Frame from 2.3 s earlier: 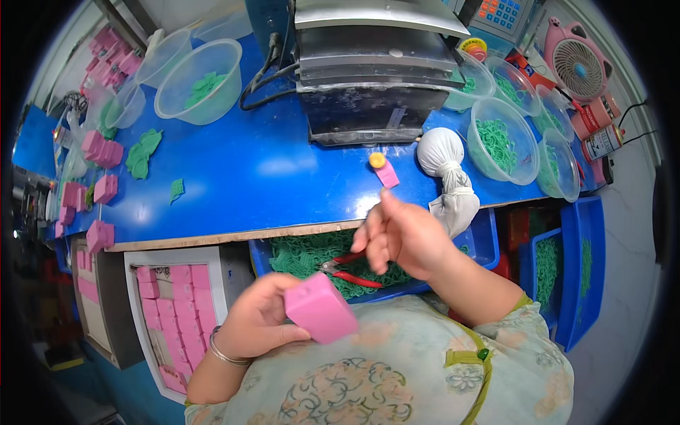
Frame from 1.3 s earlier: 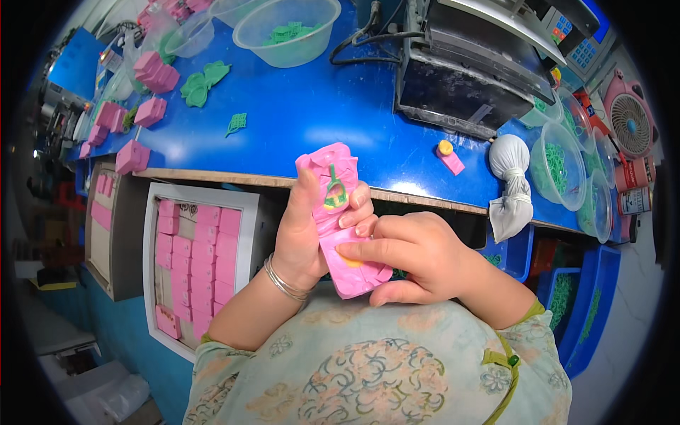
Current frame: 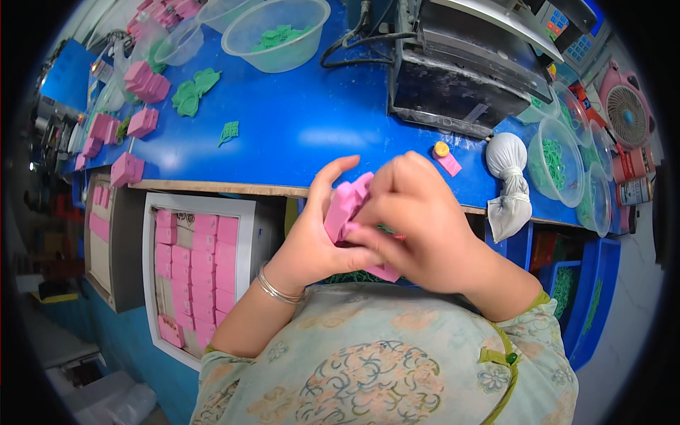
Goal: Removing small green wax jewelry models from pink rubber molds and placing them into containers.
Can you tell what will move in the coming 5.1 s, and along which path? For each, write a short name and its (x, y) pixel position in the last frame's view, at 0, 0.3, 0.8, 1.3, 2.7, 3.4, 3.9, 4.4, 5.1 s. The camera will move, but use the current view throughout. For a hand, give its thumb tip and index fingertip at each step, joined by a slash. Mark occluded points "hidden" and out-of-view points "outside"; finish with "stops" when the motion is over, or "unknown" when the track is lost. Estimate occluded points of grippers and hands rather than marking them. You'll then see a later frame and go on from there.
pink rubber mold: (356, 218) (347, 221) (352, 222) (351, 219) (322, 136) stops
green wax ring: hidden (354, 232) (344, 229) (356, 228) (364, 217) (374, 226) (374, 226) (377, 228) (379, 214)
left hand: (381, 244)/(356, 159) (342, 202)/(342, 159) (312, 190)/(339, 164) (325, 206)/(333, 159) (384, 236)/(383, 228) (387, 237)/(382, 229) (386, 238)/(382, 231) (379, 232)/(379, 222) (380, 229)/(387, 221)
right hand: (360, 236)/(366, 225) (361, 246)/(370, 201) (361, 239)/(365, 230) (377, 235)/(374, 219) (392, 230)/(383, 227) (395, 230)/(388, 227) (397, 233)/(384, 224) (396, 234)/(384, 222) (403, 224)/(384, 213)

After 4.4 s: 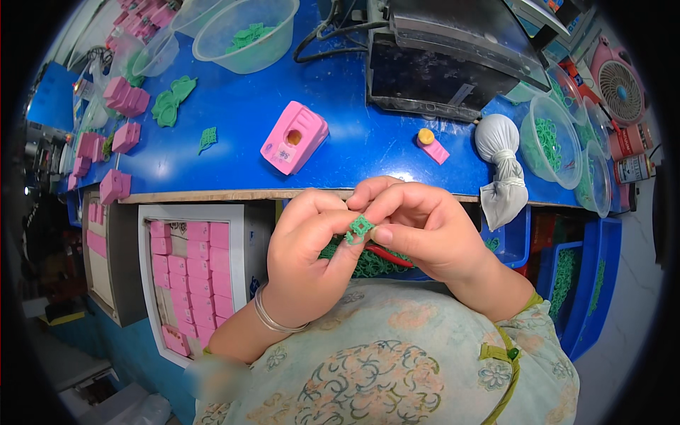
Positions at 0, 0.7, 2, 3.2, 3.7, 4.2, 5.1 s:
pink rubber mold: (294, 137) (294, 137) (294, 137) (279, 143) (254, 156) (316, 189) (365, 252)
green wax ring: (359, 228) (361, 214) (372, 213) (589, 165) (584, 138) hidden hidden
white cloth powder bag: (500, 165) (500, 165) (500, 165) (500, 165) (500, 165) (500, 165) (374, 219)
left hand: (363, 232)/(362, 222) (364, 229)/(370, 220) (352, 229)/(341, 222) (276, 158)/(246, 128) (270, 171)/(255, 149) (332, 209)/(300, 170) (332, 168)/(375, 172)
right hand: (379, 234)/(364, 223) (386, 223)/(365, 213) (378, 220)/(373, 214) (584, 179)/(592, 168) (583, 160)/(591, 154) (590, 140)/(592, 140) (430, 248)/(417, 230)

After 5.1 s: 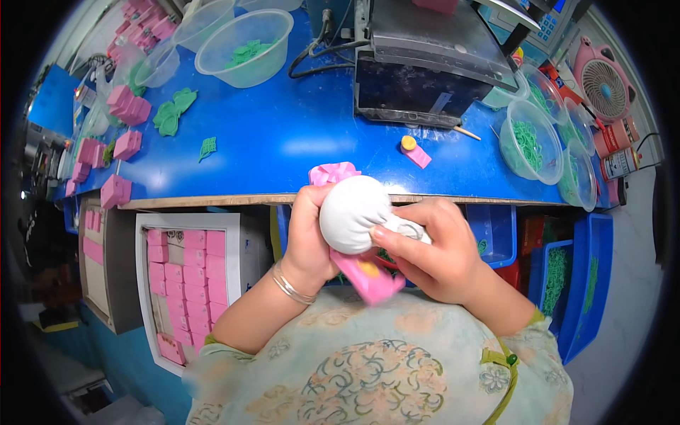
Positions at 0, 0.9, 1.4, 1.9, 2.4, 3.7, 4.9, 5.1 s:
pink rubber mold: (356, 250) (360, 220) (370, 212) (371, 239) (382, 225) (385, 222) (367, 204) (297, 147)
small pink mold insert with yellow plug: (414, 152) (416, 151) (398, 196) (368, 229) hidden hidden hidden hidden
white cloth powder bag: (363, 217) (485, 171) stops
left hand: (325, 173)/(364, 177) (367, 238)/(366, 208) (336, 220)/(356, 179) (363, 242)/(367, 208) (375, 234)/(367, 212) (364, 222)/(360, 192) (364, 225)/(365, 176) (312, 179)/(301, 120)
right hand: (417, 245)/(403, 225) (423, 170)/(429, 145) (417, 209)/(421, 194) (376, 252)/(390, 216) (377, 196)/(376, 209) (387, 225)/(385, 196) (383, 221)/(374, 184) (481, 81)/(431, 87)

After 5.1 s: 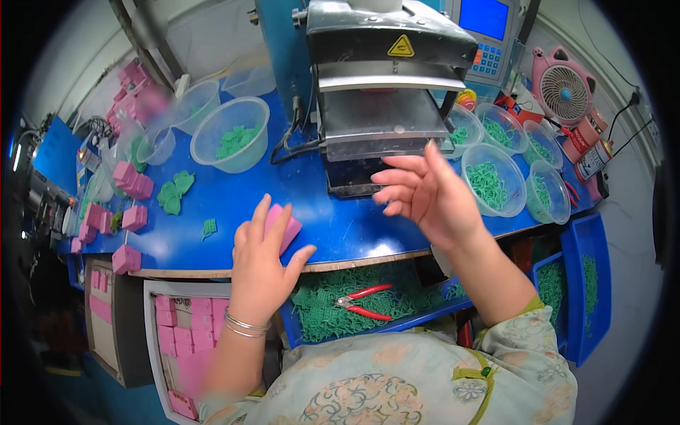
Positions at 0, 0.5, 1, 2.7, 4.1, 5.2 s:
pink rubber mold: (282, 228) (255, 233) (269, 229) (219, 303) (183, 330) hidden
left hand: (298, 252)/(282, 204) (298, 261)/(231, 198) (293, 252)/(262, 205) (240, 313)/(189, 285) (188, 335)/(175, 330) (349, 316)/(326, 284)
right hand: (426, 145)/(386, 159) (461, 275)/(422, 223) (413, 295)/(385, 254) (480, 126)/(458, 123) (443, 176)/(435, 205) (325, 298)/(330, 286)

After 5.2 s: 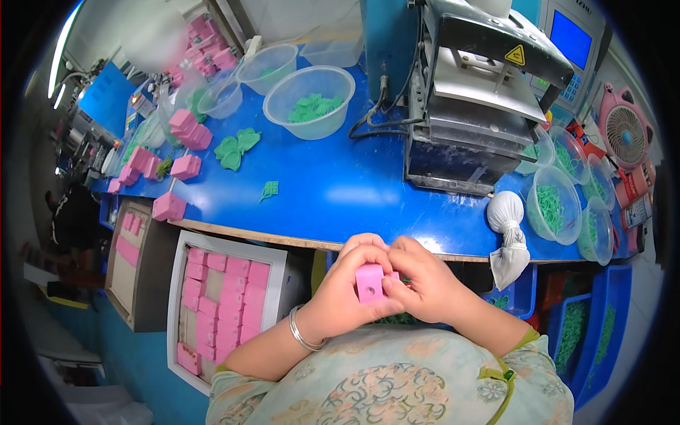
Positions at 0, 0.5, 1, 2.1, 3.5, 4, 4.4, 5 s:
pink rubber mold: (372, 284) (372, 293) (372, 280) (337, 273) (363, 265) (359, 274) (361, 275) (347, 258)
green wax ring: hidden hidden hidden (334, 251) hidden (354, 276) (359, 279) (379, 263)
small pink mold insert with yellow plug: hidden (390, 287) (462, 212) (457, 208) stops
left hand: (402, 305)/(388, 269) (369, 292)/(362, 283) (356, 293)/(369, 261) (296, 220)/(350, 250) (389, 285)/(372, 231) (336, 247)/(364, 239) (333, 250)/(362, 238) (357, 265)/(343, 222)
right hand: (382, 283)/(388, 273) (404, 280)/(402, 307) (475, 221)/(463, 241) (373, 323)/(362, 300) (371, 306)/(372, 294) (367, 283)/(362, 267) (374, 280)/(371, 272) (400, 269)/(395, 259)

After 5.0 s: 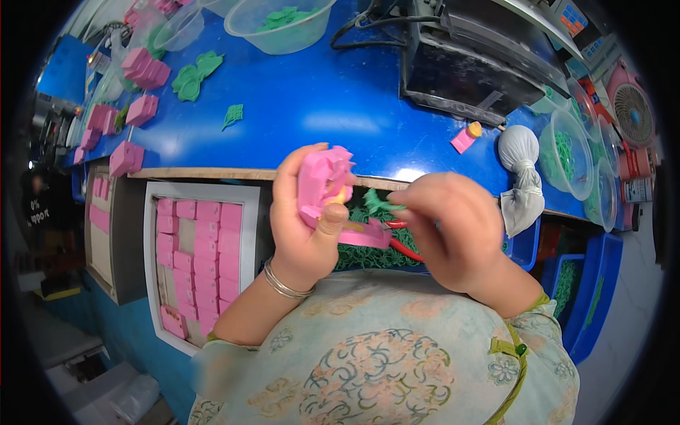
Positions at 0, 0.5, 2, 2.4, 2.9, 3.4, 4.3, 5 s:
pink rubber mold: (333, 197) (344, 115) (344, 115) (344, 115) (344, 115) (328, 121) (381, 204) (383, 245)
green wax ring: (376, 202) (408, 160) (391, 218) (397, 216) (595, 152) (585, 156) hidden hidden
white cloth powder bag: (521, 174) (521, 174) (521, 174) (521, 174) (521, 174) (521, 174) (521, 174) (393, 218)
left hand: (347, 205)/(325, 147) (373, 166)/(346, 127) (386, 225)/(385, 215) (387, 232)/(399, 197) (340, 158)/(305, 108) (332, 140)/(306, 108) (380, 210)/(365, 167) (353, 159)/(390, 157)
right hand: (404, 211)/(399, 196) (432, 186)/(409, 137) (404, 222)/(399, 210) (403, 223)/(403, 213) (589, 164)/(595, 162) (594, 175)/(606, 160) (396, 269)/(402, 225) (439, 245)/(428, 222)

